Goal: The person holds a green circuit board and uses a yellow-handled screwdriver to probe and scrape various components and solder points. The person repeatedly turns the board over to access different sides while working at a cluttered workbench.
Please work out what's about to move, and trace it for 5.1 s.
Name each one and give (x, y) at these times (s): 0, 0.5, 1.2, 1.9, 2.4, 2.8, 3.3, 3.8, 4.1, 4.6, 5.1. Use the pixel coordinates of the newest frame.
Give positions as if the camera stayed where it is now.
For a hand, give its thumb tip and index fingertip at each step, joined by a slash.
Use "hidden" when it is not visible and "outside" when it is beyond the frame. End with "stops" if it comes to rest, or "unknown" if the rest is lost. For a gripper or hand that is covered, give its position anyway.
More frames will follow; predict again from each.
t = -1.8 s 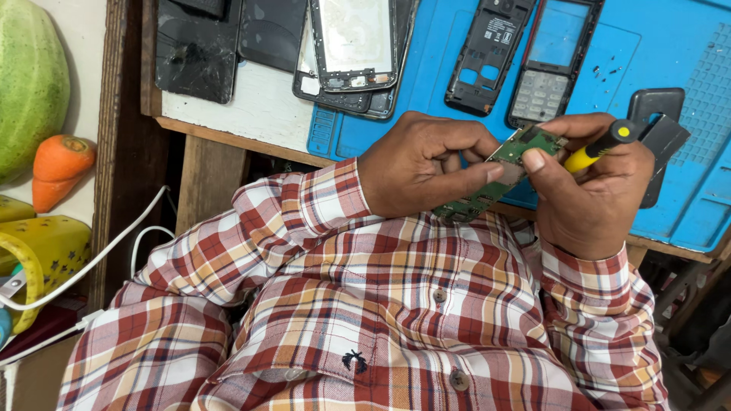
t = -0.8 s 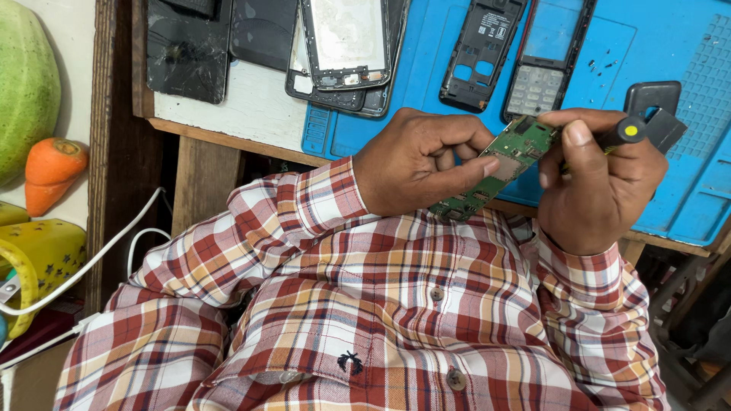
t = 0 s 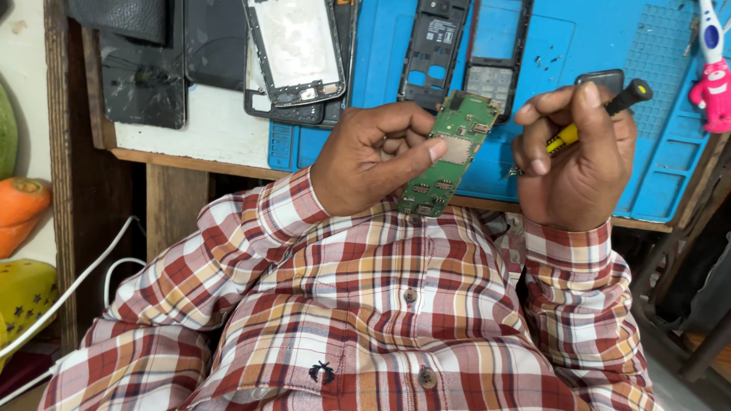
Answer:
green circuit board: (450, 153) (439, 137) (445, 130) (442, 129) (446, 128) (450, 124) (438, 110) stops
yellow and black screwdriver: (583, 127) (675, 116) (512, 115) (533, 111) (507, 114) (552, 106) (620, 93) (532, 112) (582, 82) (509, 135) (534, 130)
left hand: (438, 150)/(436, 152) (420, 131)/(426, 131) (427, 127)/(430, 128) (423, 125)/(429, 123) (425, 124)/(431, 125) (431, 123)/(432, 128) (412, 110)/(425, 102) (415, 111)/(426, 106) (418, 110)/(429, 108) (412, 110)/(427, 103) (414, 108)/(428, 102)
right hand: (594, 96)/(554, 119) (602, 92)/(602, 87) (495, 116)/(493, 93) (513, 97)/(519, 90) (493, 115)/(500, 97) (671, 69)/(696, 63) (561, 81)/(576, 70) (504, 105)/(511, 94) (562, 76)/(572, 75) (475, 145)/(485, 112) (513, 132)/(509, 116)

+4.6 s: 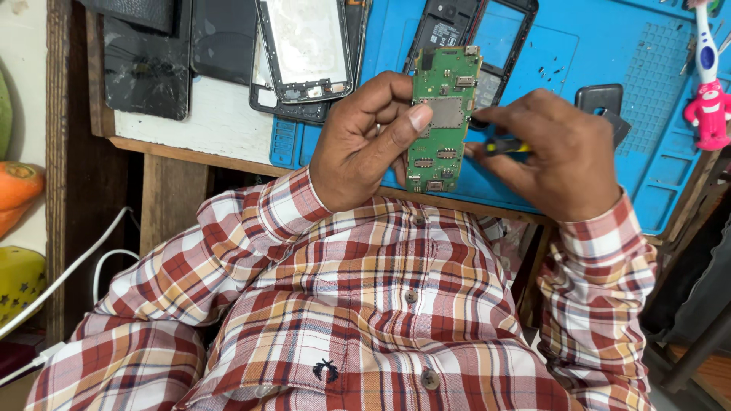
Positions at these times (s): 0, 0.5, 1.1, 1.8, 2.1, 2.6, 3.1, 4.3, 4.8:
green circuit board: (442, 118) (445, 119) (450, 118) (464, 114) (464, 111) (463, 114) (462, 114) (468, 134) (467, 134)
yellow and black screwdriver: (509, 145) (532, 142) (545, 157) (562, 157) (558, 162) (551, 166) (546, 166) (570, 167) (570, 169)
left hand: (419, 116)/(433, 111) (421, 115)/(434, 109) (426, 115)/(438, 109) (432, 122)/(456, 100) (430, 118)/(457, 91) (431, 120)/(457, 90) (430, 120)/(457, 90) (439, 135)/(461, 116) (440, 134)/(463, 112)
right hand: (476, 154)/(487, 121) (512, 142)/(509, 127) (488, 148)/(503, 106) (496, 133)/(508, 119) (497, 132)/(508, 118) (490, 136)/(500, 121) (492, 136)/(505, 117) (508, 127)/(520, 117) (509, 129)/(519, 118)

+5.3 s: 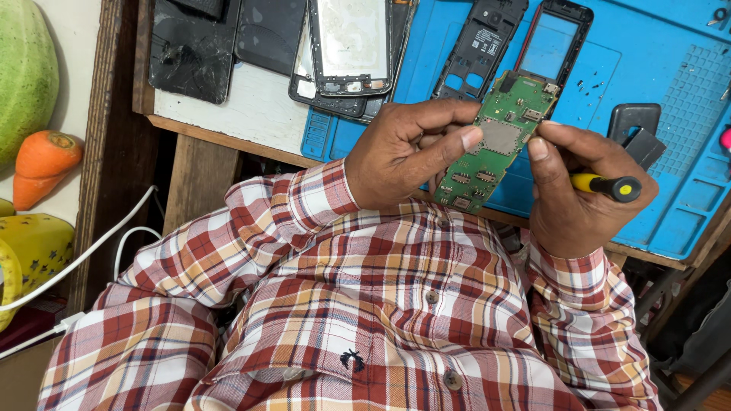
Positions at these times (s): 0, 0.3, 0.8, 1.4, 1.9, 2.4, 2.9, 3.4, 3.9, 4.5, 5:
green circuit board: (498, 140) (496, 142) (500, 141) (500, 145) (499, 147) (505, 142) (504, 154) (502, 157) (503, 158) (501, 161) (510, 150)
yellow and black screwdriver: (601, 185) (600, 186) (605, 177) (607, 170) (608, 171) (594, 171) (598, 169) (599, 175) (598, 177) (599, 180) (606, 165)
left hand: (473, 138)/(498, 118) (472, 141)/(496, 118) (474, 139)/(497, 120) (472, 143)/(497, 124) (474, 143)/(498, 123) (478, 148)/(504, 124) (465, 123)/(492, 109) (464, 126)/(490, 118) (464, 127)/(490, 119) (463, 129)/(488, 126) (472, 140)/(490, 128)
right hand: (540, 142)/(552, 130) (537, 142)/(546, 135) (535, 152)/(546, 147) (532, 159)/(549, 152) (530, 162)/(547, 154) (528, 148)/(531, 131) (532, 150)/(534, 133) (528, 158)/(539, 144) (530, 161)/(543, 147) (528, 162)/(541, 151) (540, 152)/(548, 140)

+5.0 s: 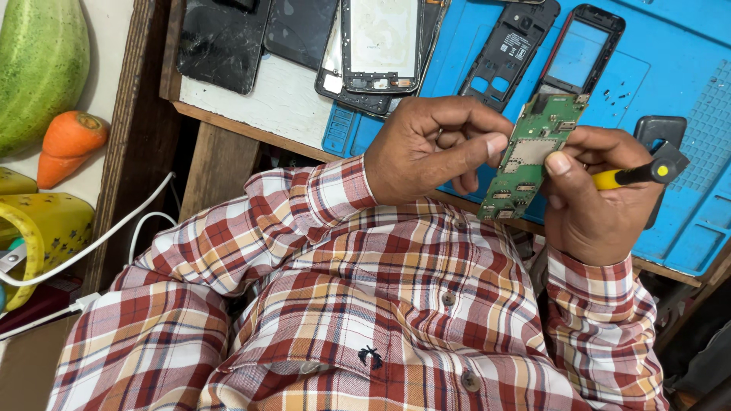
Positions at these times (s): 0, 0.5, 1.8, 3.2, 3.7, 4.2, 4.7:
green circuit board: (530, 155) (527, 158) (543, 147) (539, 145) (578, 124) (571, 107) (551, 111)
yellow and black screwdriver: (627, 176) (624, 185) (638, 175) (634, 180) (668, 170) (638, 167) (623, 168)
left hand: (492, 143)/(511, 133) (492, 147)/(499, 148) (496, 157)/(506, 152) (493, 152)/(500, 146) (500, 179)/(520, 156) (491, 173)/(516, 137) (500, 163)/(514, 105)
right hand: (559, 159)/(568, 148) (552, 165)/(570, 156) (569, 153)/(583, 142) (564, 153)/(582, 140) (602, 137)/(606, 130) (576, 141)/(582, 126) (565, 142)/(567, 125)

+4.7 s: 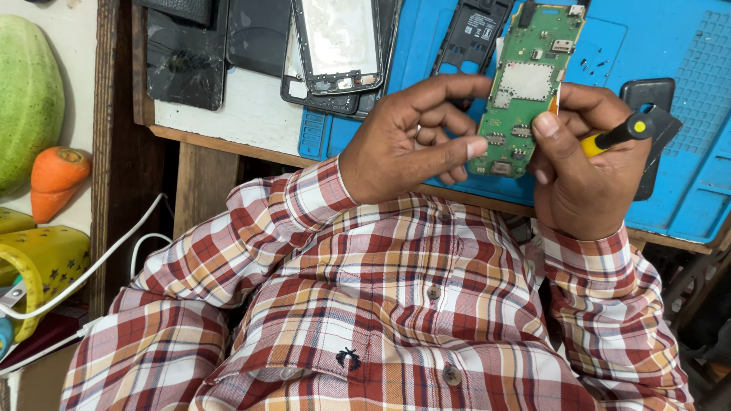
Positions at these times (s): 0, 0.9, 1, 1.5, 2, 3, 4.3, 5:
green circuit board: (528, 88) (470, 79) (468, 82) (463, 75) (467, 81) (490, 74) (513, 94) (510, 91)
yellow and black screwdriver: (609, 138) (585, 151) (590, 147) (591, 147) (590, 154) (568, 175) (564, 187) (559, 195)
left hand: (479, 147)/(489, 85) (458, 119)/outside (460, 119)/(406, 4) (455, 111)/outside (452, 113)/(405, 1) (461, 106)/(444, 16) (476, 132)/(462, 57) (468, 128)/(454, 48)
right hand: (546, 118)/(547, 100) (508, 141)/(535, 91) (517, 134)/(537, 92) (512, 143)/(527, 103) (508, 147)/(529, 108) (494, 165)/(520, 147) (507, 158)/(527, 144) (504, 158)/(518, 152)

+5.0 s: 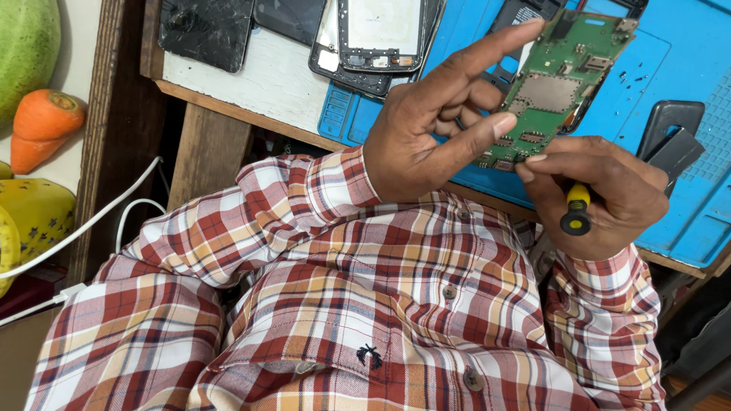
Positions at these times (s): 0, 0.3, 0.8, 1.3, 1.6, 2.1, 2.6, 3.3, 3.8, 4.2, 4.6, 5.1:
green circuit board: (548, 95) (547, 89) (548, 88) (521, 81) (528, 66) (523, 64) (495, 57) (534, 95) (547, 110) (541, 118) (547, 111) (551, 124)
yellow and black screwdriver: (577, 207) (577, 205) (577, 201) (548, 171) (568, 149) (555, 146) (542, 148) (596, 151) (616, 145) (615, 143) (622, 147) (634, 155)
left hand: (501, 128)/(507, 41) (498, 122)/(505, 36) (493, 112)/(508, 29) (488, 126)/(506, 13) (491, 109)/(510, 23) (483, 94)/(506, 29) (456, 95)/(470, 31) (484, 124)/(512, 64) (492, 134)/(520, 79) (490, 139)/(517, 92) (492, 142)/(512, 93) (500, 157)/(521, 110)
right hand: (525, 163)/(541, 159) (524, 165)/(547, 157) (527, 158)/(541, 152) (504, 145)/(525, 131) (521, 133)/(545, 109) (513, 134)/(533, 112) (504, 136)/(542, 89) (543, 131)/(560, 104) (549, 149)/(561, 132) (545, 156)/(552, 136) (567, 141)/(562, 133) (577, 141)/(574, 136)

